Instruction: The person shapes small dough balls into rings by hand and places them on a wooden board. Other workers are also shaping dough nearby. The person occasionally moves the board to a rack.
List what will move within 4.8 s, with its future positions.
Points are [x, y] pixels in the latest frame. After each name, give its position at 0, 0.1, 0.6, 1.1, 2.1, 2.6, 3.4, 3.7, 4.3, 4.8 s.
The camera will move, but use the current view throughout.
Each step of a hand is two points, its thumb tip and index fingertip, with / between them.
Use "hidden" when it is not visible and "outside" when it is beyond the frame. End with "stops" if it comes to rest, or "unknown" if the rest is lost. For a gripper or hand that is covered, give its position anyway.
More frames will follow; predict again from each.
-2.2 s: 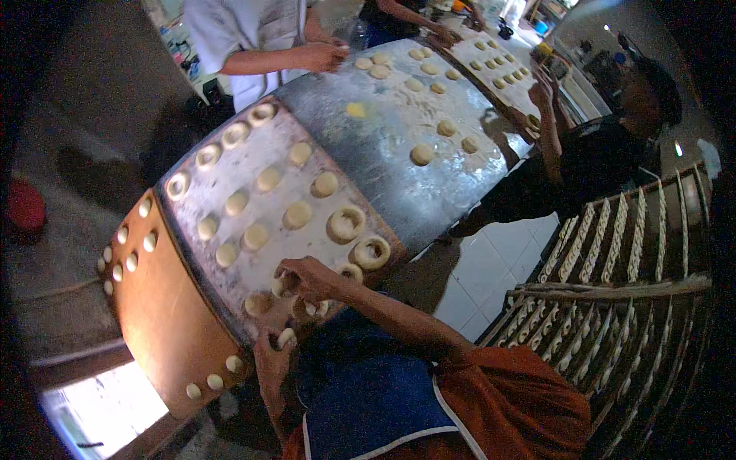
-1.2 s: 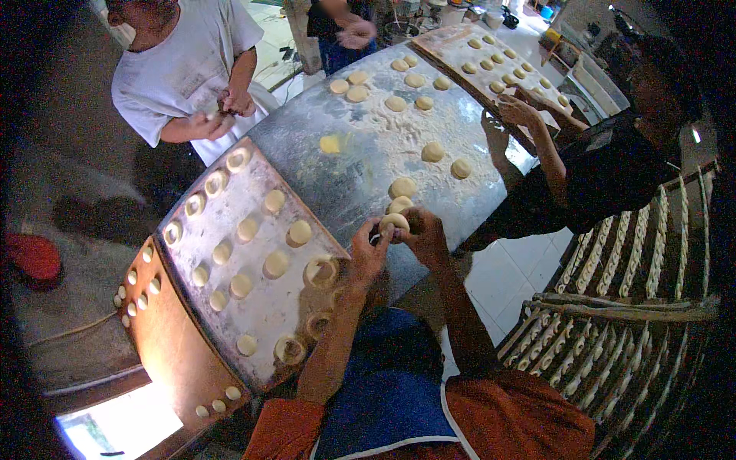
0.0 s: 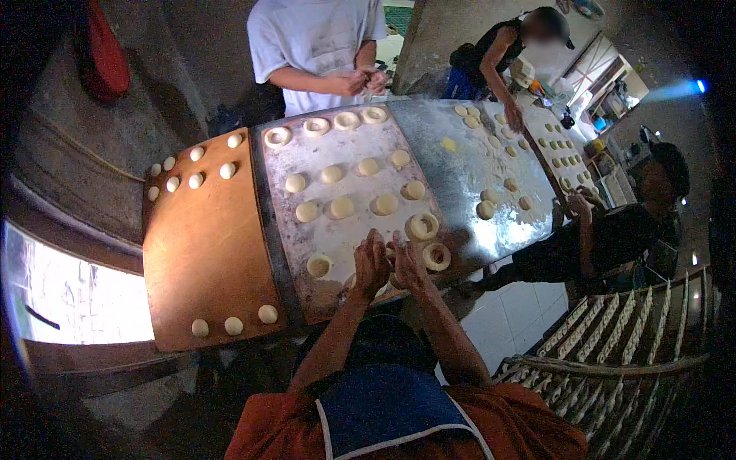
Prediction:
dough piece shaped into a ring: [389, 252] [385, 255] [383, 265] [389, 271] [394, 235] stops
dough piece shaped into a ring: [485, 209] [485, 209] [485, 209] [485, 209] [485, 209] [499, 211] [452, 216] [421, 226] [387, 261] [366, 274]
left hand: [382, 241]/[377, 249] [371, 242]/[372, 245] [372, 252]/[372, 254] [375, 249]/[380, 259] [380, 240]/[370, 228] [410, 229]/[403, 223] [438, 220]/[428, 212] [407, 233]/[399, 215] [381, 251]/[371, 236] [359, 265]/[355, 265]
right hand: [387, 256]/[390, 234] [383, 261]/[383, 241] [391, 265]/[392, 251] [392, 261]/[391, 258] [486, 226]/[497, 216] [495, 218]/[504, 217] [452, 235]/[453, 207] [425, 226]/[419, 220] [398, 255]/[393, 244] [368, 278]/[367, 264]

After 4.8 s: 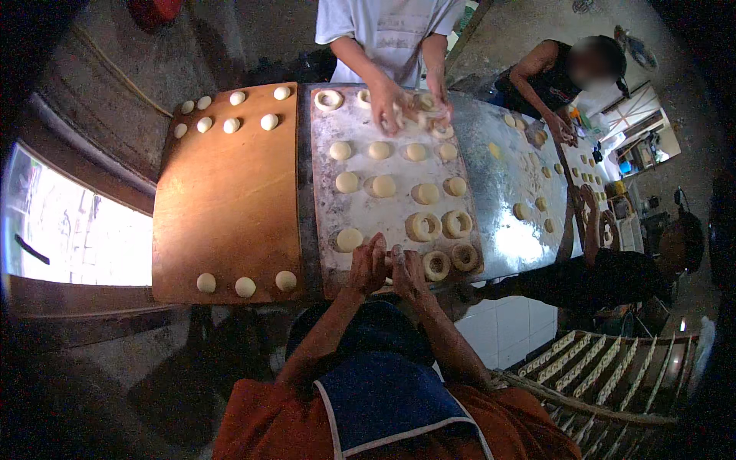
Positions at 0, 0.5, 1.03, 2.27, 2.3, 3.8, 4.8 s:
dough piece shaped into a ring: [389, 260] [371, 262] [356, 278] [339, 283] [344, 277] stops
dough piece shaped into a ring: [350, 239] [350, 239] [350, 239] [457, 225] [478, 221] [438, 233] [379, 256]
left hand: [384, 250]/[378, 248] [350, 239]/[361, 235] [339, 259]/[350, 266] [322, 273]/[314, 262] [323, 272]/[316, 261] [416, 215]/[419, 217] [375, 242]/[372, 234]
right hand: [386, 264]/[388, 249] [377, 265]/[380, 252] [358, 290]/[356, 273] [440, 234]/[442, 222] [463, 225]/[467, 217] [457, 222]/[445, 220] [382, 266]/[378, 242]

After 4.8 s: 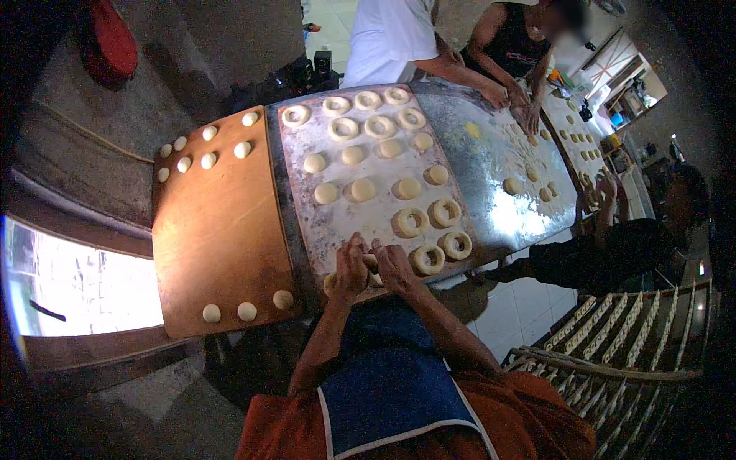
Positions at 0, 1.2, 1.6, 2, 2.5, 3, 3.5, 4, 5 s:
dough piece shaped into a ring: [370, 260] [370, 232] stops
dough piece shaped into a ring: [513, 185] [513, 185] [513, 185] [512, 183] [467, 197] [413, 216] [379, 235] [357, 251] [358, 262]
left hand: [365, 247]/[362, 238] [351, 217]/[337, 206] [359, 233]/[351, 223] [402, 224]/[395, 212] [454, 207]/[446, 205] [398, 219]/[391, 202] [362, 240]/[356, 221] [347, 243]/[346, 246] [348, 248]/[343, 231]
right hand: [375, 269]/[368, 246] [391, 240]/[403, 211] [497, 206]/[507, 201] [504, 184]/[509, 185] [453, 215]/[459, 205] [408, 231]/[410, 200] [402, 205]/[381, 219] [360, 244]/[359, 229] [369, 257]/[367, 245]

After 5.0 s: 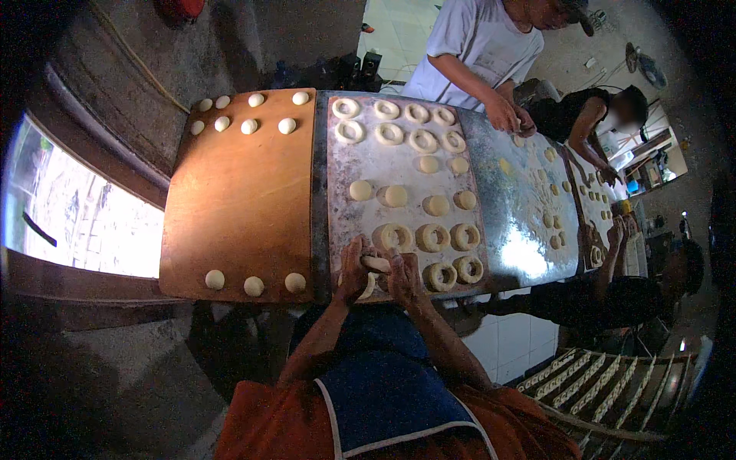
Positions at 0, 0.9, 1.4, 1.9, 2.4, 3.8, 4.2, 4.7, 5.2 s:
dough piece shaped into a ring: [376, 263] [350, 242] stops
dough piece shaped into a ring: [466, 200] [466, 200] [466, 200] [459, 209] [535, 234] [438, 236] [409, 243] [407, 248] [429, 251]
dough piece shaped into a ring: [436, 205] [436, 205] [436, 205] [433, 206] [523, 224] stops
left hand: [368, 248]/[365, 231] [326, 227]/[326, 224] [337, 237]/[327, 225] [421, 223]/[416, 208] [510, 232]/[512, 218] [420, 224]/[416, 213] [394, 224]/[395, 229] [392, 234]/[396, 225] [423, 248]/[418, 231]
right hand: [386, 261]/[385, 250] [356, 246]/[369, 221] [445, 222]/[457, 209] [443, 215]/[447, 204] [526, 235]/[534, 233] [468, 223]/[446, 228] [420, 225]/[411, 226] [403, 252]/[408, 241] [425, 257]/[420, 247]

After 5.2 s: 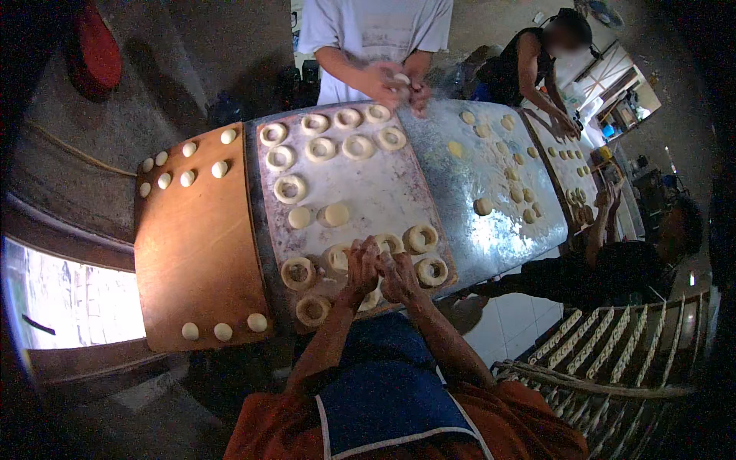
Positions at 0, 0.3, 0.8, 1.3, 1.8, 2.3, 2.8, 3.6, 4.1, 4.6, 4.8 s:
dough piece shaped into a ring: [379, 264] [394, 253] [423, 237] [417, 202] stops
dough piece shaped into a ring: [483, 206] [483, 206] [483, 206] [483, 206] [476, 215] [502, 200] [437, 220] [371, 258] [346, 272] [355, 275] [367, 271]
left hand: [376, 260]/[366, 244] [387, 254]/[380, 236] [410, 231]/[406, 225] [389, 196]/[382, 196] [396, 203]/[389, 199] [422, 212]/[415, 203] [432, 232]/[425, 222] [360, 247]/[355, 233] [344, 261]/[341, 249] [337, 256]/[337, 245] [364, 260]/[351, 244]
right hand: [382, 268]/[373, 260] [393, 256]/[396, 246] [417, 235]/[409, 236] [417, 208]/[421, 198] [472, 217]/[478, 212] [489, 201]/[500, 199] [433, 229]/[441, 220] [387, 239]/[377, 235] [357, 263]/[355, 258] [364, 277]/[365, 259] [378, 271]/[372, 255]

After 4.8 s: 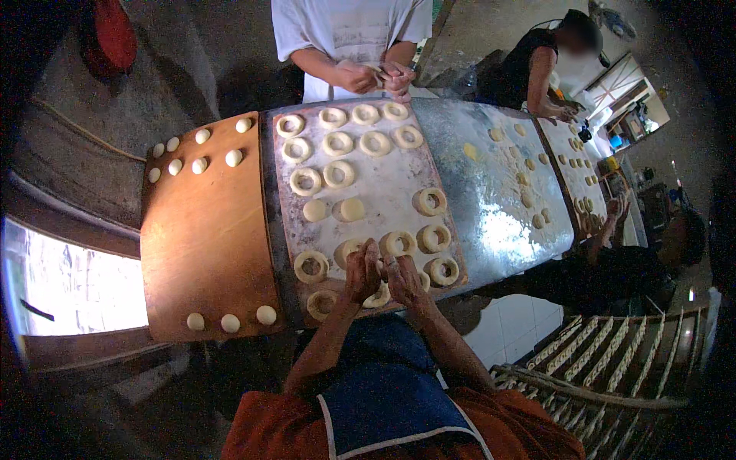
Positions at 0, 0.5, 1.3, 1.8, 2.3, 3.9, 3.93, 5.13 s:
dough piece shaped into a ring: [381, 268] [399, 239] [390, 208] stops
dough piece shaped into a ring: [351, 209] [351, 209] [351, 209] [343, 213] [507, 214] [381, 241] [377, 244] [362, 249]
small dough ball: [315, 210] [315, 210] [315, 210] [314, 217] [466, 237] [485, 249] stops
left hand: [377, 257]/[365, 240] [387, 239]/[377, 224] [358, 223]/[342, 217] [318, 220]/[300, 208] [462, 239]/[456, 223] [362, 227]/[367, 227] [358, 227]/[365, 228] [352, 235]/[352, 234]
right hand: [390, 268]/[386, 252] [410, 233]/[410, 250] [401, 247]/[399, 227] [337, 223]/[338, 209] [501, 214]/[505, 210] [385, 240]/[385, 230] [381, 242]/[382, 232] [364, 253]/[366, 230]

